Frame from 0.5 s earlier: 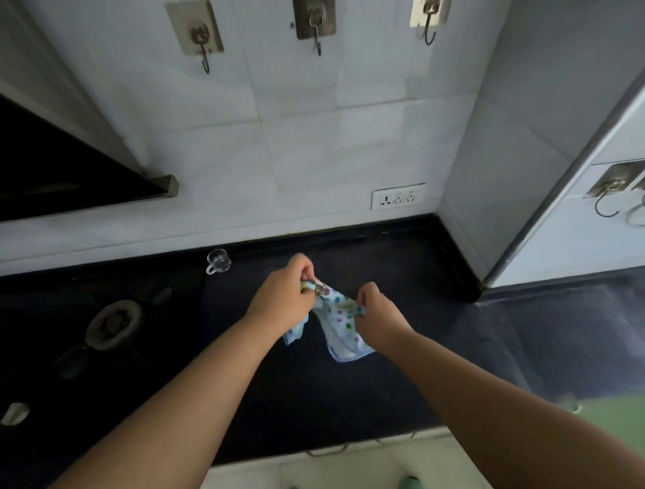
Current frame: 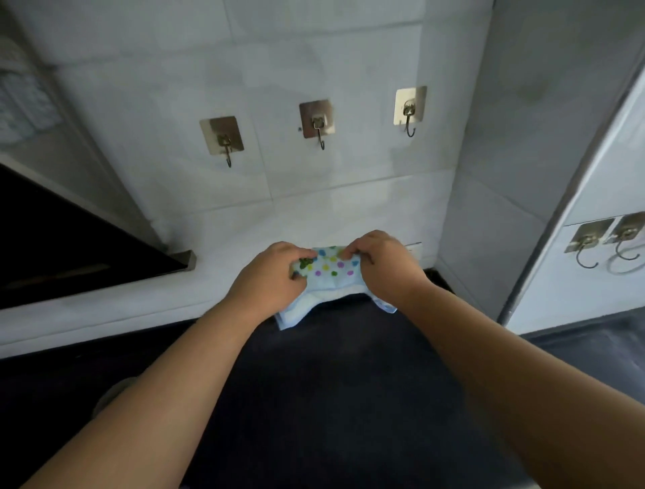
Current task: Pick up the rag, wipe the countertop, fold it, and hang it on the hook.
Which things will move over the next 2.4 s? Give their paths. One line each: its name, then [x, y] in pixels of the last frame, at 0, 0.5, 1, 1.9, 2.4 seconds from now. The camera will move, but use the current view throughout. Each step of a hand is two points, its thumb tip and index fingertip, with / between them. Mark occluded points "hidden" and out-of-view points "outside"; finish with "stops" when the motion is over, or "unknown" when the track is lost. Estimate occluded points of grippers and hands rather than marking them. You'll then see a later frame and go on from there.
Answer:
light blue polka-dot rag: [332, 276] [327, 186] [316, 155] [334, 186] [338, 171]
left hand: [298, 275]/[316, 253] [283, 171]/[310, 160] [274, 148]/[294, 129] [328, 145]/[322, 140] [328, 151]/[326, 128]
right hand: [373, 258]/[344, 259] [365, 166]/[344, 158] [344, 137]/[325, 128] [330, 145]/[324, 141] [340, 139]/[343, 123]

